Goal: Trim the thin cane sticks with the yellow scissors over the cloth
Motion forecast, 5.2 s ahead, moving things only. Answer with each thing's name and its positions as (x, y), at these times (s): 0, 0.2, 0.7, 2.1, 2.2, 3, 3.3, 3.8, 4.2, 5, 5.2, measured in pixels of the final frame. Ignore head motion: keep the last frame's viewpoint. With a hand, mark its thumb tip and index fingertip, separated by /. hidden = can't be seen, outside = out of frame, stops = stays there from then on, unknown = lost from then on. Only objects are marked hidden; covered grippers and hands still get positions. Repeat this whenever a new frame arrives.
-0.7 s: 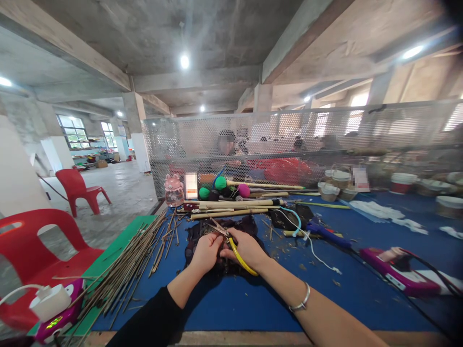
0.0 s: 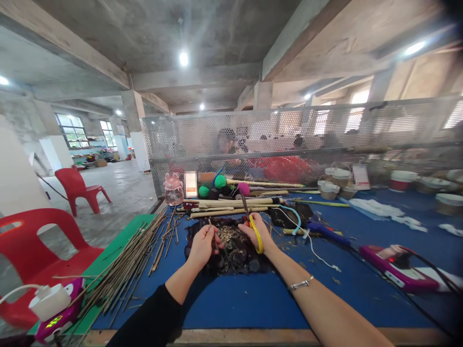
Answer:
yellow and red scissors: (251, 221) (257, 220) (256, 218) (238, 214) (239, 216) (228, 233) (228, 232) (230, 235) stops
short thin cane stick: (211, 225) (208, 223) (211, 223) (222, 228) (219, 224) (216, 229) stops
left hand: (216, 226)/(218, 231) (213, 225)/(215, 230) (215, 226)/(217, 230) (229, 237)/(227, 241) (224, 232)/(227, 234) (222, 232)/(226, 230) (222, 231)/(227, 233) (221, 231)/(224, 235) (223, 231)/(224, 235) (222, 232)/(226, 239) (223, 232)/(225, 239)
right hand: (237, 225)/(244, 219) (247, 219)/(250, 228) (242, 222)/(248, 219) (235, 225)/(240, 219) (236, 227)/(239, 220) (223, 247)/(225, 232) (224, 250)/(227, 235) (226, 242)/(229, 240) stops

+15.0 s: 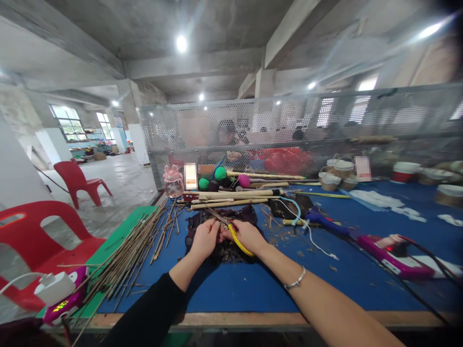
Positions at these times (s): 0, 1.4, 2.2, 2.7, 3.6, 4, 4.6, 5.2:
right hand: (223, 234)/(232, 232) (224, 235)/(231, 230) (223, 235)/(230, 229) (223, 234)/(232, 233) (225, 233)/(226, 236) (227, 235)/(232, 227) stops

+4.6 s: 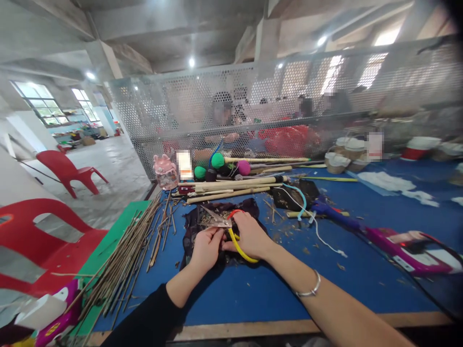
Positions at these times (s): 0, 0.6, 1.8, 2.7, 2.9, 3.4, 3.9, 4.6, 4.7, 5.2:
yellow and red scissors: (230, 227) (229, 230) (240, 212) (242, 213) (243, 217) (239, 224) (246, 218) (235, 224) (234, 225) (231, 226)
short thin cane stick: (220, 227) (218, 228) (220, 211) (215, 218) (216, 220) (218, 225) (211, 224) (214, 215) (215, 217) (216, 222)
left hand: (223, 229)/(226, 239) (221, 228)/(225, 238) (224, 212)/(224, 212) (217, 218)/(219, 219) (217, 219)/(222, 224) (225, 225)/(218, 231) (209, 216)/(215, 220) (217, 217)/(218, 219) (217, 218)/(220, 220) (221, 221)/(224, 224)
right hand: (225, 245)/(229, 222) (223, 246)/(229, 225) (235, 219)/(243, 216) (239, 219)/(242, 219) (238, 217)/(234, 223) (229, 234)/(227, 231) (240, 233)/(233, 217) (237, 235)/(230, 222) (237, 236)/(228, 224) (233, 234)/(231, 227)

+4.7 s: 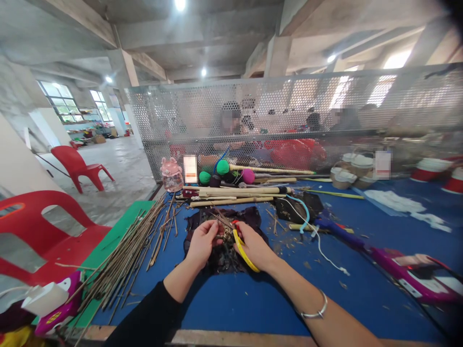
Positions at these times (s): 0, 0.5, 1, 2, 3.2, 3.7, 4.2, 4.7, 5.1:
right hand: (237, 243)/(230, 230) (234, 241)/(232, 233) (229, 240)/(234, 233) (226, 244)/(235, 235) (226, 245)/(235, 234) (229, 239)/(239, 236) (226, 245)/(234, 232) stops

